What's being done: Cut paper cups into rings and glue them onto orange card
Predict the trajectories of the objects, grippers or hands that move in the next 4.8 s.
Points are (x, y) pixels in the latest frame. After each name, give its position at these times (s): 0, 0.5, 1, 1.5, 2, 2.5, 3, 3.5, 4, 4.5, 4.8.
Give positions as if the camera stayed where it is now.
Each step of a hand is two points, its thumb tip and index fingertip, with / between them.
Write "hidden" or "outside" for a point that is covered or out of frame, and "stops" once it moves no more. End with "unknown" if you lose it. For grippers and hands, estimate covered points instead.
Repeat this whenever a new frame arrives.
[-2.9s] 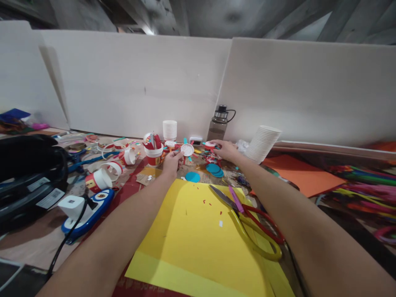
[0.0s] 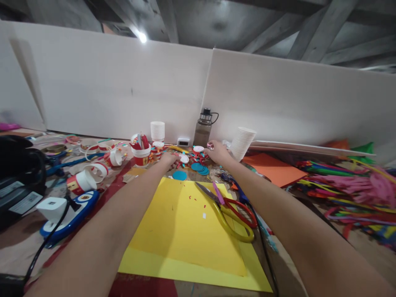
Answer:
cut cup base with red strips: (198, 149) (198, 149) (198, 149) (198, 149) (199, 149) (192, 144) (196, 147) (199, 150) (202, 154) stops
right hand: (205, 149)/(208, 145) (204, 154)/(206, 151) (208, 161)/(207, 156) (206, 150)/(207, 147) (196, 149)/(201, 145) (189, 143)/(195, 141) (178, 155)/(185, 154) (178, 155)/(185, 151) (210, 160)/(210, 156) (213, 174)/(206, 174) (183, 204)/(186, 209)

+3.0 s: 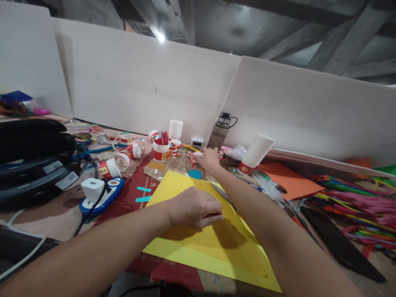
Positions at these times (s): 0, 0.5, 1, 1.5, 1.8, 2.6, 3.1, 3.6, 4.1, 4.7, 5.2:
cut cup base with red strips: (213, 149) (215, 152) (218, 156) stops
left hand: (221, 217)/(216, 216) (214, 208)/(211, 208) (189, 168)/(179, 177) (197, 183)/(193, 184) (200, 188)/(198, 188) (195, 184)/(197, 184) (200, 186)/(189, 191) (201, 189)/(189, 195) (201, 189)/(190, 196) (202, 190)/(190, 195) (202, 189)/(194, 193)
right hand: (195, 155)/(201, 154) (196, 155)/(202, 152) (232, 163)/(231, 159) (234, 176)/(227, 176) (204, 201)/(205, 206) (197, 216)/(203, 219) (196, 226)/(202, 227) (199, 221)/(201, 224) (210, 200)/(201, 200) (215, 208)/(209, 217) (209, 196)/(206, 197)

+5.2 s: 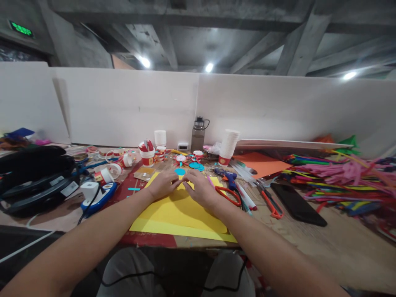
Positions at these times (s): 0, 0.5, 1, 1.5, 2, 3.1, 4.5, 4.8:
red and white paper cup: hidden hidden (231, 132) (231, 134) (231, 135) (231, 126) (188, 157) (187, 158)
left hand: (181, 180)/(176, 185) (180, 182)/(182, 183) (180, 182)/(181, 184) (181, 182)/(181, 184) (181, 183)/(182, 185) (181, 183)/(181, 185) (187, 165)/(187, 154) (186, 165)/(187, 158)
right hand: (184, 183)/(182, 184) (202, 156)/(200, 156) (234, 132)/(231, 132) (232, 135)/(232, 134) (232, 134)/(231, 133) (233, 125)/(232, 126) (188, 167)/(185, 165) (202, 157)/(205, 157)

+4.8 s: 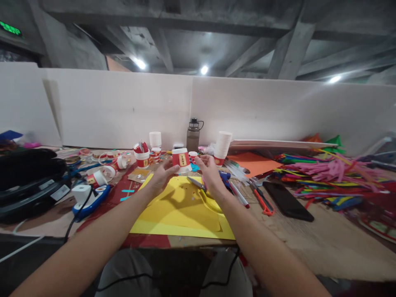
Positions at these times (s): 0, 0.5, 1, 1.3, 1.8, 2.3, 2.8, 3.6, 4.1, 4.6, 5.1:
red and white paper cup: (181, 159) (193, 171) (189, 173) (188, 169) (181, 172) (185, 162) (184, 164) (186, 165) (177, 159) (170, 157) (173, 159)
pink craft knife: (205, 183) (205, 183) (205, 183) (205, 183) (205, 183) (205, 183) (205, 183) (205, 183) (205, 183) (203, 180) (205, 173)
left hand: (180, 166)/(181, 159) (177, 166)/(175, 163) (178, 167)/(174, 171) (174, 162)/(173, 177) (182, 172)/(182, 171) (179, 167)/(180, 159) (178, 165)/(182, 168) (176, 165)/(186, 170) (172, 161)/(173, 162) (170, 162)/(167, 160) (172, 163)/(169, 162)
right hand: (195, 157)/(199, 157) (196, 156)/(189, 163) (187, 164)/(187, 164) (181, 178)/(185, 162) (184, 178)/(175, 163) (188, 168)/(187, 168) (188, 167)/(190, 158) (185, 168)/(190, 155) (201, 162)/(201, 164) (204, 186)/(207, 184) (213, 181)/(212, 182)

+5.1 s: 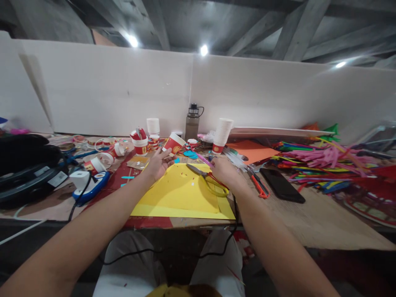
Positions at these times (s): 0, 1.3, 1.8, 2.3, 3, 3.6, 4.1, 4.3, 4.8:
red and white paper cup: (174, 144) (183, 170) stops
pink craft knife: (205, 160) (181, 151) (164, 146) (174, 150) (178, 154) (180, 158) stops
left hand: (172, 149)/(169, 148) (178, 152)/(184, 154) (166, 141)/(171, 144) (178, 152)/(179, 151) (178, 157)/(179, 154) stops
right hand: (213, 167)/(212, 168) (185, 163)/(187, 162) (227, 153)/(223, 154) (237, 164)/(238, 165) (193, 150)/(194, 148) (191, 153)/(189, 151) stops

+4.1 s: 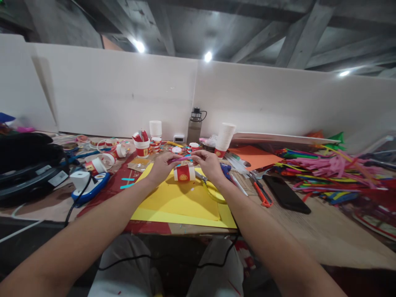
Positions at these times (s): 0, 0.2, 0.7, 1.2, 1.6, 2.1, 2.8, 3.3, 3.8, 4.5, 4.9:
red and white paper cup: (184, 173) (184, 173) (184, 173) (188, 173) (186, 169) (178, 155) (172, 149) (185, 152) (190, 153) (184, 142) (176, 137)
pink craft knife: (183, 160) (183, 158) (182, 160) (217, 145) (244, 177) (243, 182) stops
red and yellow scissors: (210, 185) (210, 185) (210, 185) (210, 185) (210, 185) (207, 181) (212, 151) (207, 156) (205, 159) stops
left hand: (181, 161)/(184, 158) (182, 161)/(183, 158) (180, 160)/(183, 158) (187, 172)/(184, 158) (186, 176)/(184, 163) (176, 152)/(177, 155) (172, 150)/(171, 144) (182, 160)/(179, 147) (183, 159)/(184, 153) (176, 154)/(176, 149) (166, 145)/(165, 139)
right hand: (192, 156)/(190, 156) (191, 156)/(190, 156) (191, 157)/(191, 158) (233, 148)/(233, 149) (259, 182)/(260, 183) (215, 186)/(212, 185) (203, 153)/(206, 141) (196, 155)/(203, 151) (192, 160)/(198, 153) (193, 158)/(197, 151) (194, 157)/(194, 153)

